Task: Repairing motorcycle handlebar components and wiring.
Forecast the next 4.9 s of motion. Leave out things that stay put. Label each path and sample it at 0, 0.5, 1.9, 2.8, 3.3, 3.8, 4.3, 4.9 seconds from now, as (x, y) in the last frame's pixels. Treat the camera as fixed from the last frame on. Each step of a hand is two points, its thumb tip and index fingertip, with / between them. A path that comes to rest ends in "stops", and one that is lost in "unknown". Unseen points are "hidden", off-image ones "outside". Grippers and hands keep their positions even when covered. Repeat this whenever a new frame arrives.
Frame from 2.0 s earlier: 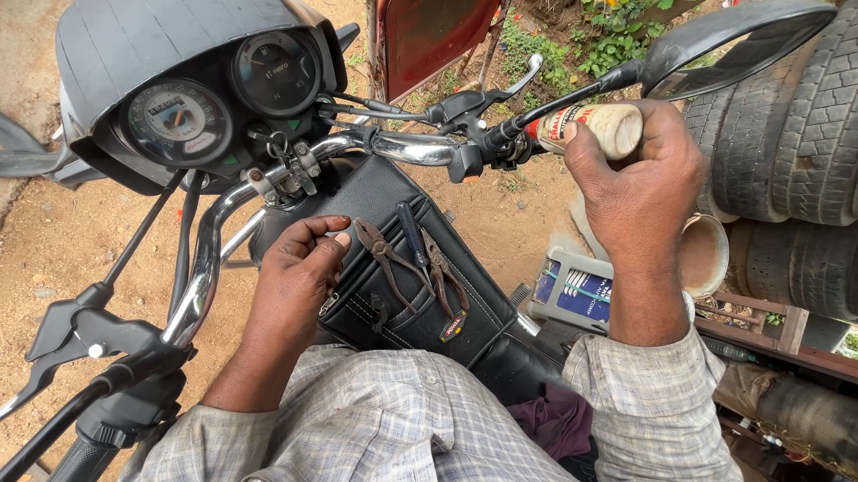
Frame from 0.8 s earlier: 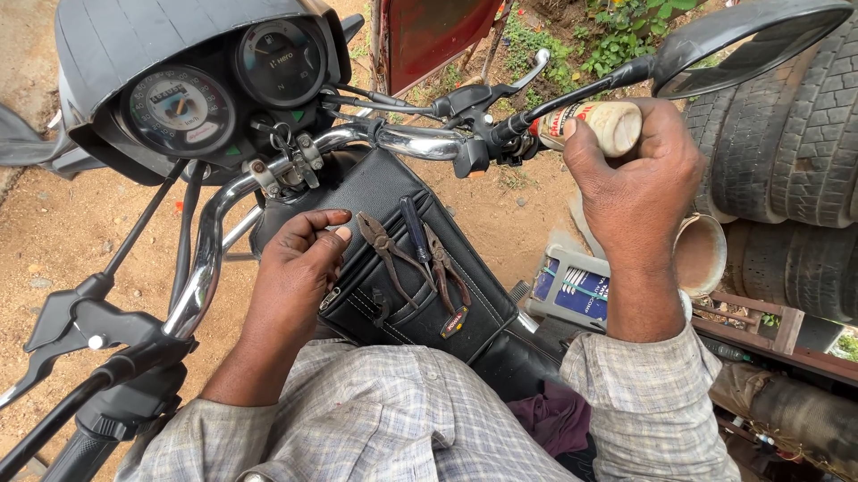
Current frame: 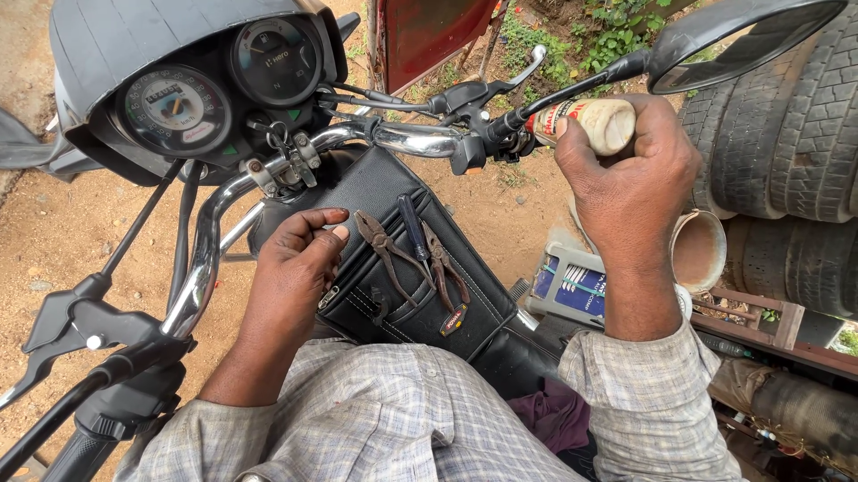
small white oil bottle with red cap: (583, 125) (584, 125) (580, 124) (665, 219) (624, 360) (648, 453) (654, 455) hidden
left hand: (343, 232)/(345, 216) (343, 231)/(345, 217) (343, 230)/(346, 214) (354, 221)/(358, 205) (414, 195)/(417, 181) (458, 198)/(463, 188) (490, 223)/(496, 213) (489, 251)/(496, 240)
right hand: (570, 128)/(599, 119) (573, 130)/(601, 120) (568, 126)/(597, 124) (691, 249)/(669, 213) (609, 366)/(632, 355) (641, 440)/(657, 452) (632, 453)/(642, 475) (522, 311)/(527, 299)

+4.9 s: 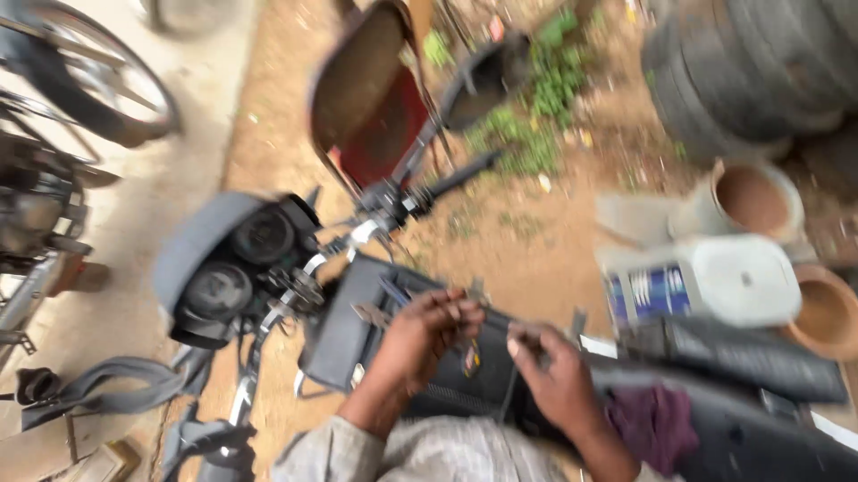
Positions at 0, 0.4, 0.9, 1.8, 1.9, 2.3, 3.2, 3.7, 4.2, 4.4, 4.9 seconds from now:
small black plastic throttle housing cover: hidden hidden hidden (448, 277) (470, 232) (429, 205) (428, 217) (415, 218) (418, 217) (420, 219) (412, 216)
left hand: (454, 305)/(463, 296) (423, 299)/(431, 285) (318, 300)/(334, 286) (331, 316)/(343, 310) (348, 314)/(361, 310) (360, 320)/(372, 316) (451, 240)/(447, 236) (435, 224)/(436, 241) (435, 217)/(432, 218) stops
right hand: (515, 345)/(516, 333) (442, 343)/(445, 328) (452, 338)/(453, 322) (444, 301)/(449, 261) (461, 255)/(469, 215) (445, 223)/(433, 185) (449, 232)/(428, 194) (443, 229)/(432, 200) (459, 219)/(444, 184) (452, 214)/(438, 196) (446, 205)/(437, 190)

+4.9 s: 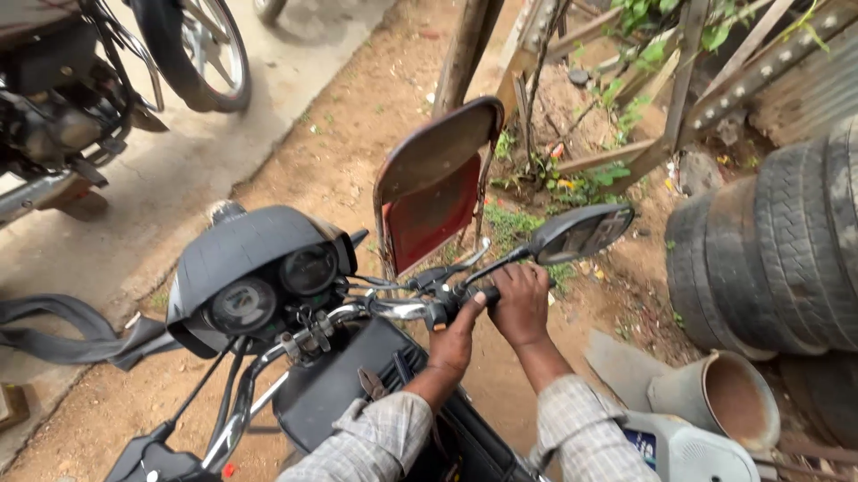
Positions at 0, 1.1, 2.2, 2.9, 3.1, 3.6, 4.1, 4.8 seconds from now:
small black plastic throttle housing cover: (466, 295) (488, 289) (488, 289) (488, 289) (488, 289) (481, 302) (479, 305) (468, 299)
small metal screw: hidden (480, 356) (493, 395) (495, 387) (502, 368) (488, 284) (486, 288) hidden
small metal screw: hidden (474, 362) hidden hidden (456, 375) hidden hidden hidden
left hand: (479, 298)/(476, 296) (462, 310)/(493, 332) (480, 377)/(500, 360) (473, 371)/(491, 356) (473, 353)/(472, 336) (496, 312)/(488, 322) (491, 309)/(487, 316) (489, 304)/(485, 311)
right hand: (494, 288)/(491, 271) (523, 389)/(526, 364) (495, 408)/(494, 387) (498, 398)/(499, 385) (507, 376)/(510, 364) (491, 287)/(492, 280) (485, 293)/(490, 286) (482, 290)/(485, 280)

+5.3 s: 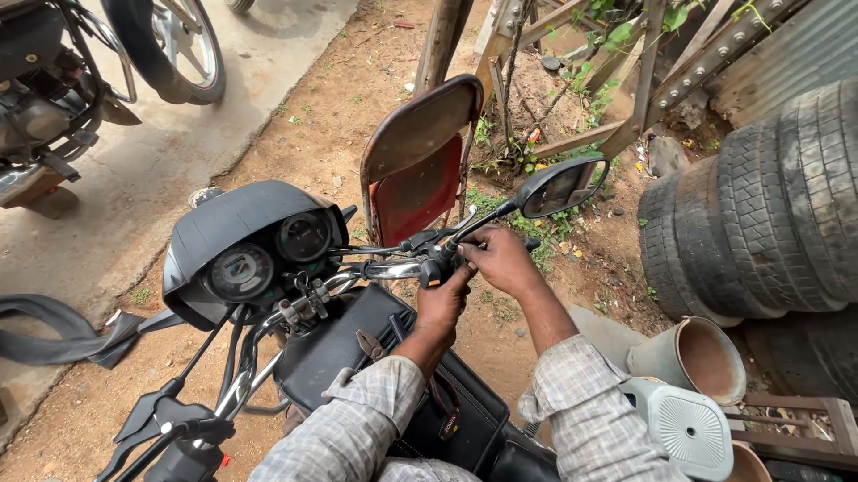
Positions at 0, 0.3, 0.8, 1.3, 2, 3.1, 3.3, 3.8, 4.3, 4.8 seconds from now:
screwdriver with dark blue handle: (398, 327) (398, 327) (398, 327) (398, 327) (398, 327) (398, 327) (398, 327) (398, 327) (398, 327) (409, 307)
small black plastic throttle housing cover: (453, 260) (451, 263) (449, 259) (447, 261) (446, 260) (461, 253) (454, 254) (452, 252) (469, 249) (469, 249)
left hand: (471, 266)/(467, 272) (469, 268)/(464, 277) (467, 267)/(463, 274) (466, 267)/(454, 258) (467, 270)/(459, 266) (473, 259)/(465, 261) (466, 262)/(460, 263) (468, 261)/(457, 253) (416, 304)/(420, 302) (367, 293)/(381, 300)
right hand: (461, 250)/(460, 246) (461, 251)/(462, 246) (461, 250)/(462, 243) (461, 251)/(463, 242) (460, 251)/(461, 243) (463, 244)/(462, 244) (460, 249)/(463, 241) (463, 246)/(458, 230) (524, 296)/(521, 285) (400, 323)/(412, 310)

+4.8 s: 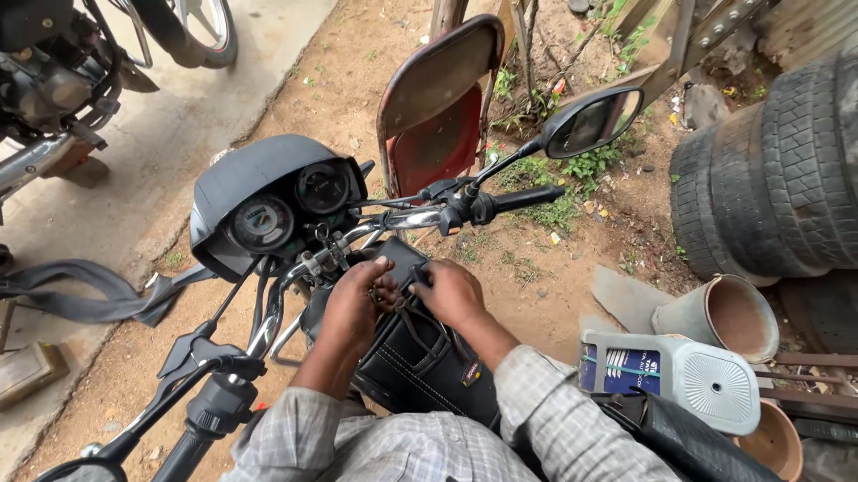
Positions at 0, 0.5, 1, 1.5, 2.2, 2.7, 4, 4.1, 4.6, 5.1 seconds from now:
screwdriver with dark blue handle: (421, 276) (401, 268) (387, 350) (387, 350) (387, 350) (387, 350) hidden hidden hidden (354, 290)
small metal screw: (377, 293) (364, 303) (369, 292) (401, 292) (456, 294) (503, 246) (479, 226) hidden hidden hidden
left hand: (378, 259)/(393, 266) (365, 277)/(376, 279) (346, 261)/(376, 258) (394, 284)/(405, 258) (358, 265)/(408, 257) (393, 280)/(406, 244) (471, 239)/(478, 230) (480, 233)/(483, 230) (487, 231)/(483, 243) (486, 242)/(490, 254)
right hand: (412, 288)/(424, 276) (390, 271)/(393, 253) (417, 280)/(413, 265) (405, 306)/(400, 286) (467, 303)/(465, 290) (507, 250)/(506, 238) (499, 237)/(481, 222) (519, 233)/(506, 213) (446, 327)/(451, 318) (375, 294)/(383, 275)

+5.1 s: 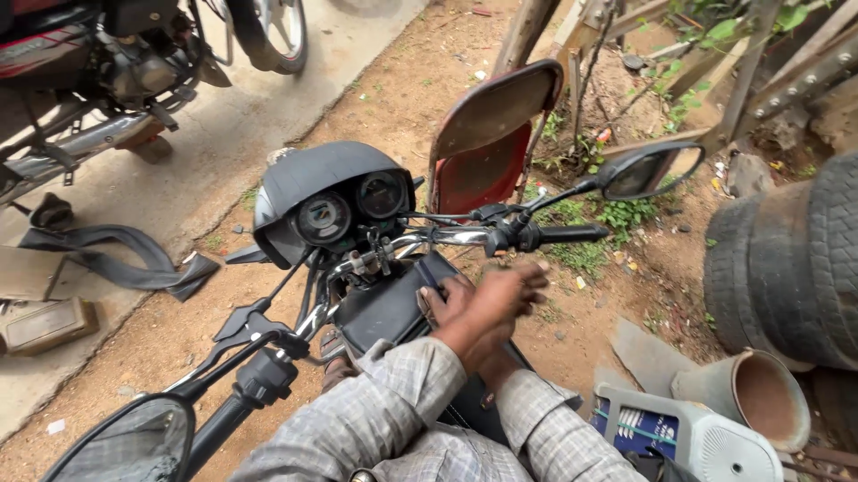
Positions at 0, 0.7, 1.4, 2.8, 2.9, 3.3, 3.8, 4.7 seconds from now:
screwdriver with dark blue handle: (429, 280) (590, 221) (706, 171) (658, 148) (657, 148) (653, 156) (655, 159) (651, 152)
left hand: (540, 265)/(540, 277) (496, 321)/(494, 327) (560, 236)/(550, 244) (558, 238)/(547, 247) stops
right hand: (420, 299)/(430, 283) (569, 226)/(625, 163) (665, 183)/(748, 146) (630, 142)/(652, 100) (630, 140)/(649, 107) (627, 131)/(640, 100) (631, 124)/(644, 89) (635, 130)/(629, 113)

